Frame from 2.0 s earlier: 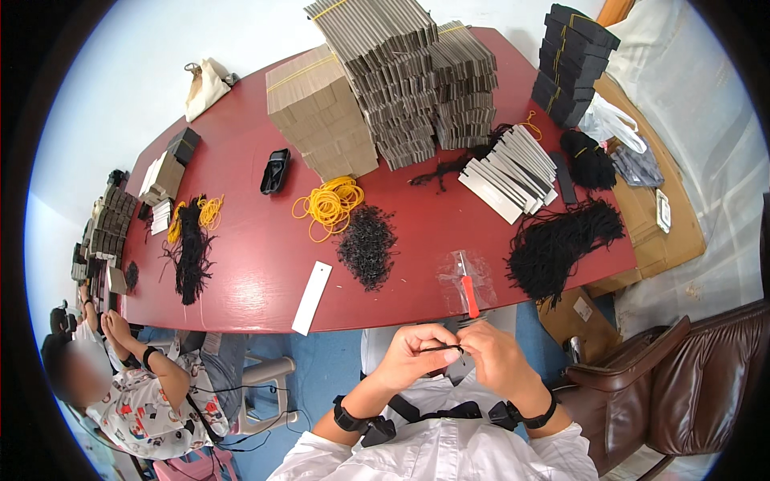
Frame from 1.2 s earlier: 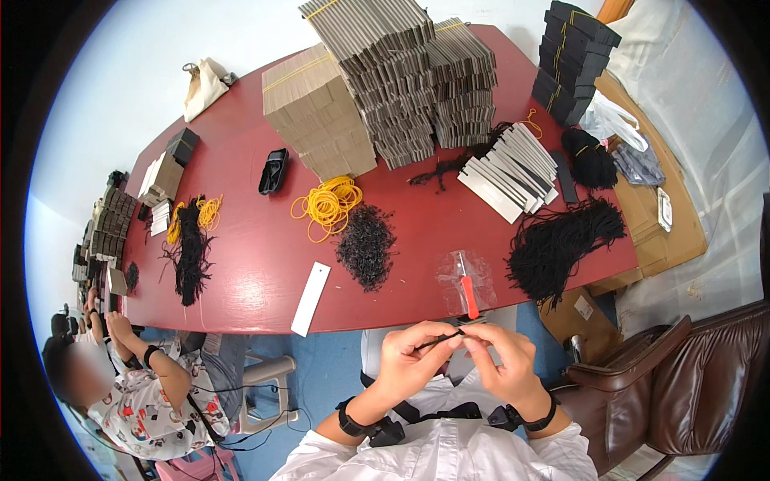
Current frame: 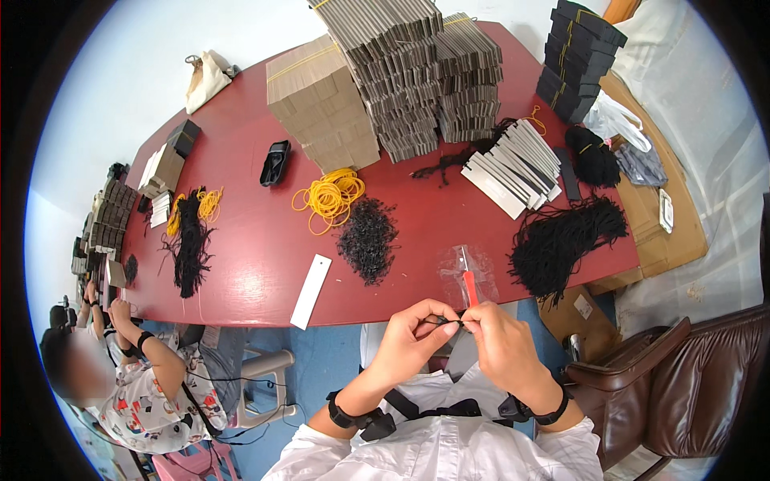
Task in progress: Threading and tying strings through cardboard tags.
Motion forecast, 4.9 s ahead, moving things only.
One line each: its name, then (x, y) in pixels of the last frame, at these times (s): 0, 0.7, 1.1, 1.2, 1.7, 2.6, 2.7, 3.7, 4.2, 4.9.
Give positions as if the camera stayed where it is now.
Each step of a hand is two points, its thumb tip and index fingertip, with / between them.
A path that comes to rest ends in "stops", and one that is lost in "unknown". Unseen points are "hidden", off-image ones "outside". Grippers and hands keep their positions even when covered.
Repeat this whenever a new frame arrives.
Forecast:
black string: (446, 321) (451, 322) (457, 328) (457, 329) (461, 331) (457, 354) (454, 356) (456, 352) (459, 350) (474, 355)
left hand: (455, 325)/(453, 315) (454, 324)/(458, 322) (458, 332)/(463, 326) (459, 332)/(463, 326) (461, 333)/(468, 332) (439, 348)/(441, 343) (437, 347)/(441, 343) (429, 357)/(440, 348) (412, 326)/(414, 313) (433, 325)/(436, 315)
right hand: (469, 326)/(471, 317) (474, 330)/(468, 313) (479, 331)/(477, 320) (479, 333)/(477, 321) (482, 338)/(478, 322) (476, 360)/(475, 355) (474, 361)/(473, 357) (479, 352)/(470, 353) (498, 360)/(496, 359) (512, 369)/(511, 371)

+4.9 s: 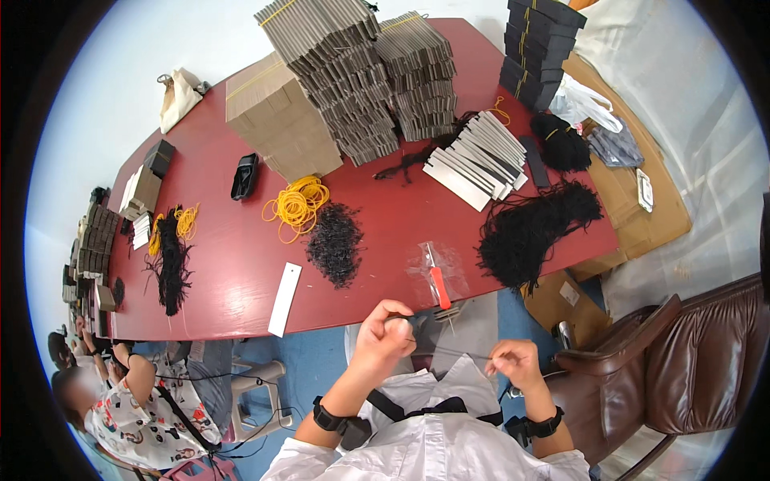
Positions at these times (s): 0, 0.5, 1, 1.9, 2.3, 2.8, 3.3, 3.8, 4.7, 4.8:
black string: (450, 351) (465, 333) (460, 336) (459, 338) (462, 339) (467, 354) (447, 364) (430, 330) (395, 196) (395, 196)
black-and-white cardboard tag: hidden hidden hidden (449, 328) (449, 328) (471, 341) (461, 362) (451, 363) (447, 186) (444, 187)
left hand: (403, 324)/(406, 314) (434, 329)/(437, 325) (439, 333)/(442, 329) (449, 342)/(446, 337) (453, 342)/(449, 338) (455, 365)/(454, 358) (450, 367)/(454, 358) (402, 305)/(393, 298) (350, 248)/(349, 241) (358, 253)/(357, 247)
right hand: (493, 362)/(492, 365) (480, 334)/(478, 339) (473, 338)/(471, 343) (469, 342)/(463, 346) (471, 344)/(466, 346) (473, 359)/(474, 353) (458, 370)/(459, 343) (441, 372)/(441, 335) (466, 180)/(467, 158) (475, 187)/(478, 171)

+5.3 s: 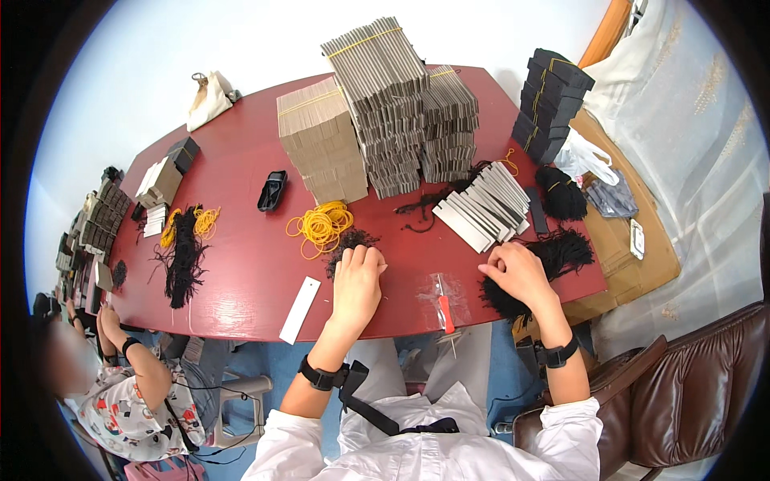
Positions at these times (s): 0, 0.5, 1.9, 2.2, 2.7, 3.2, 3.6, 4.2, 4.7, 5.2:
black string: (491, 267) (424, 294) (418, 311) (413, 312) (413, 325) (406, 336) (427, 357) (425, 350) (426, 355) (433, 363)
left hand: (380, 268)/(377, 266) (396, 295)/(394, 287) (411, 315)/(405, 306) (403, 312)/(404, 310) (393, 339)/(395, 340) (403, 335)/(405, 335) (421, 369)/(421, 368) (420, 356)/(420, 351) (424, 357)/(423, 359) (430, 364)/(431, 364)
right hand: (488, 269)/(497, 265) (435, 294)/(440, 289) (426, 307)/(426, 304) (424, 320)/(425, 310) (428, 325)/(432, 319) (435, 382)/(436, 379) (437, 356)/(431, 338) (420, 356)/(434, 349) (430, 359)/(433, 351) (433, 363)/(435, 355)

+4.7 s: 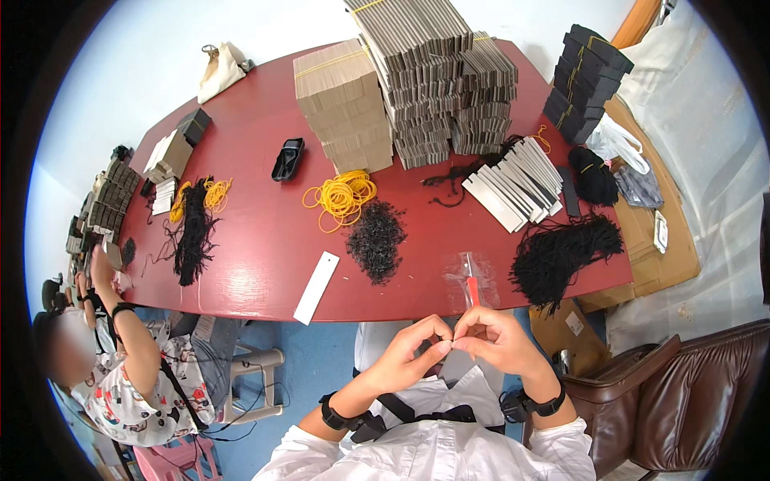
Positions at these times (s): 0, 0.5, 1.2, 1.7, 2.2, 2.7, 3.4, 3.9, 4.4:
black string: (452, 343) (459, 351) (458, 331) (448, 319) (445, 339) (447, 344) (444, 334) (446, 322) (450, 326)
left hand: (450, 345)/(449, 346) (456, 352)/(456, 352) (451, 332)/(451, 336) (447, 325)/(454, 321) (458, 347)/(455, 342) (448, 349)/(450, 349) (453, 341)/(453, 336) (451, 324)/(448, 321) (449, 329)/(448, 325)
right hand: (456, 347)/(459, 339) (459, 352)/(462, 342) (463, 342)/(466, 337) (463, 325)/(468, 321) (464, 339)/(466, 336) (459, 345)/(464, 338) (463, 342)/(463, 331) (462, 328)/(468, 320) (465, 330)/(469, 323)

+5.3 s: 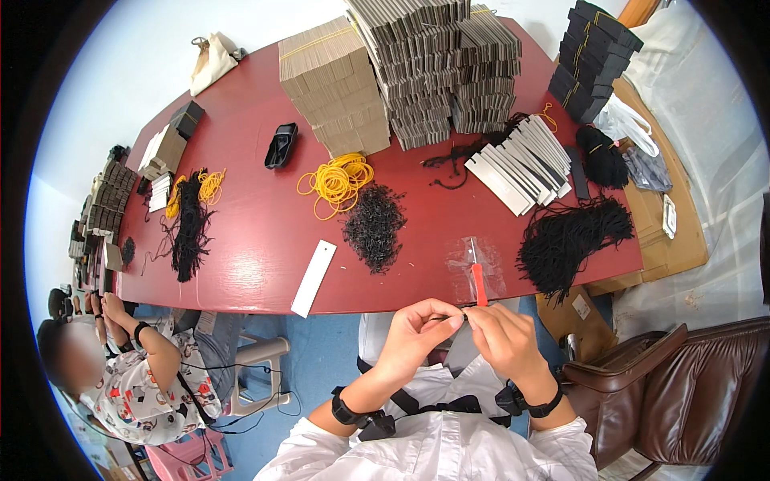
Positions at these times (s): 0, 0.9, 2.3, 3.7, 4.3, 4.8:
black string: (455, 317) (458, 323) (459, 357) (466, 357) (465, 359) (494, 328)
left hand: (459, 320)/(463, 313) (459, 324)/(465, 325) (449, 353)/(456, 343) (446, 328)/(453, 325) (442, 331)/(444, 326) (467, 324)/(470, 317)
right hand: (477, 324)/(473, 307) (462, 337)/(465, 315) (472, 362)/(473, 357) (493, 368)/(491, 366) (496, 375)/(496, 372) (513, 339)/(513, 340)

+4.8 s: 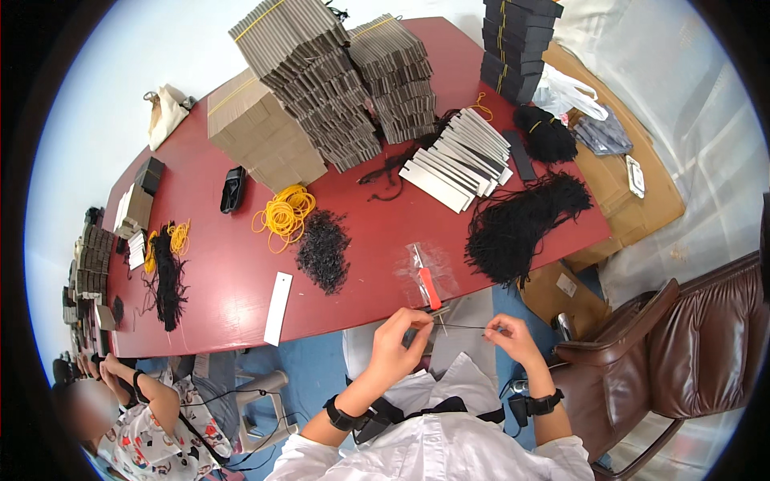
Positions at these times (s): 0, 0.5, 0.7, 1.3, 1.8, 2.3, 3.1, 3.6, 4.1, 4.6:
black string: (462, 326) (457, 332) (455, 331) (453, 334) (455, 338) (464, 345) (446, 366) (384, 305) (377, 210) (372, 181)
black-and-white cardboard tag: hidden hidden hidden (439, 326) (439, 326) (443, 336) (465, 365) (454, 349) (434, 203) (419, 183)
left hand: (428, 327)/(430, 321) (421, 325)/(428, 318) (422, 326)/(430, 317) (435, 335)/(434, 329) (444, 342)/(440, 336) (441, 349)/(437, 344) (446, 366)/(448, 359) (359, 288)/(356, 285) (344, 230)/(343, 221) (311, 227)/(308, 207)
right hand: (487, 333)/(488, 334) (471, 339)/(470, 339) (470, 340)/(469, 339) (467, 339)/(467, 339) (465, 342)/(464, 342) (478, 351)/(473, 350) (446, 375)/(443, 346) (450, 361)/(453, 325) (437, 215)/(443, 205) (420, 184)/(424, 173)

